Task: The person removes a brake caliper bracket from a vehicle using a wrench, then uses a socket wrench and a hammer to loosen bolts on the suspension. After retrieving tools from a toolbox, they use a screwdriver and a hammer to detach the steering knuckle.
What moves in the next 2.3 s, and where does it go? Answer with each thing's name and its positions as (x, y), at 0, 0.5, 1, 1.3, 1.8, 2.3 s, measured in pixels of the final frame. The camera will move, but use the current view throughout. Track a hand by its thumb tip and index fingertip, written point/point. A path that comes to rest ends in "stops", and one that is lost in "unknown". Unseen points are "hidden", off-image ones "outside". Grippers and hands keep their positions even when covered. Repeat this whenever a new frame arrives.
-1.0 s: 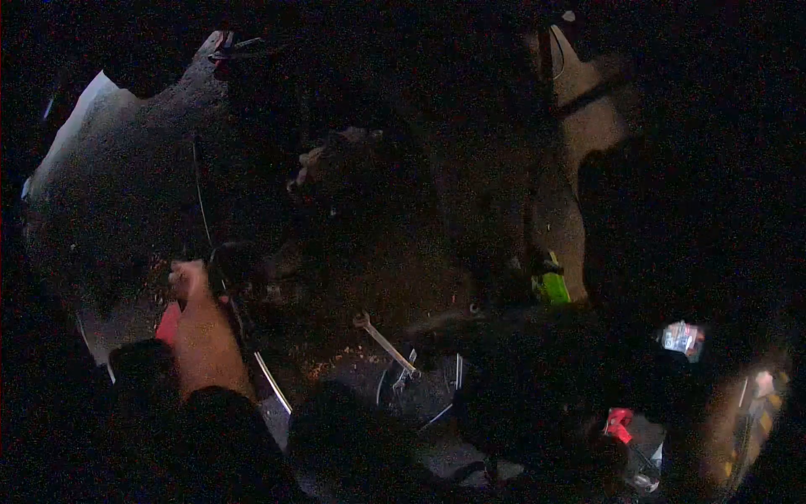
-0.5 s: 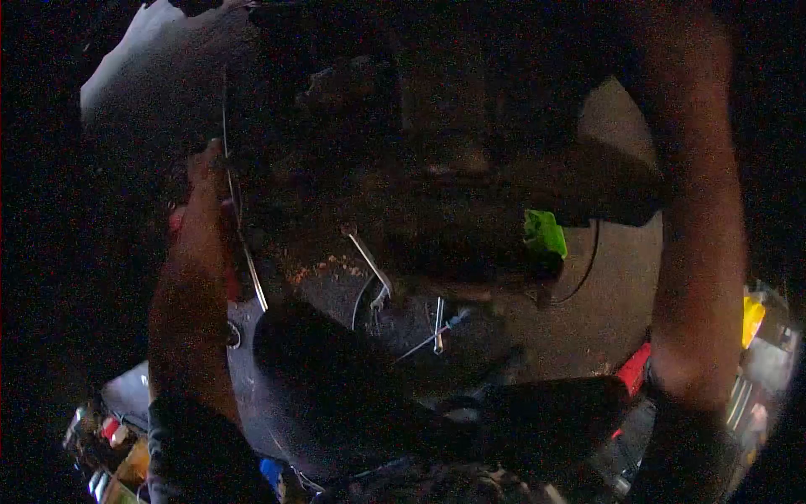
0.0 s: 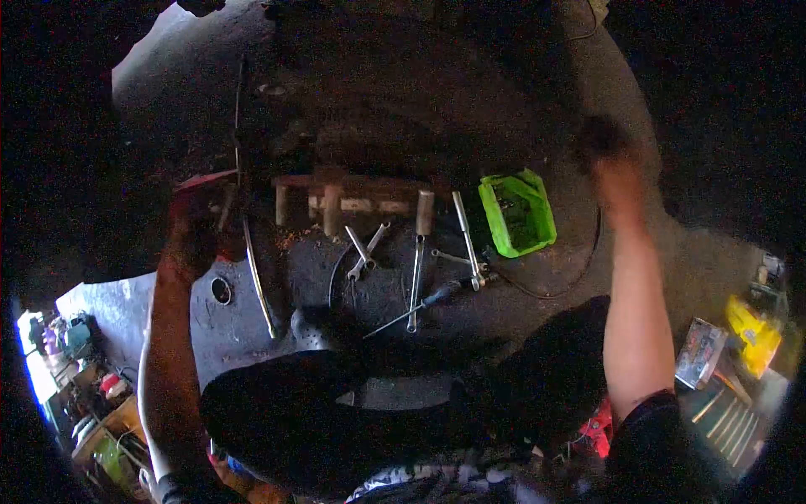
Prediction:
dark metal brake caliper bracket: (212, 227) (303, 343) (321, 343) (356, 334) (413, 290) (437, 309)
left hand: (203, 204)/(217, 186) (301, 355)/(297, 306) (361, 342)/(339, 331) (384, 326)/(383, 323) (420, 311)/(411, 298) (438, 346)/(431, 304)
right hand: (579, 138)/(588, 123) (466, 207)/(468, 199) (437, 218)/(440, 211) (431, 239)/(431, 233) (445, 282)/(436, 265) (450, 297)/(451, 275)

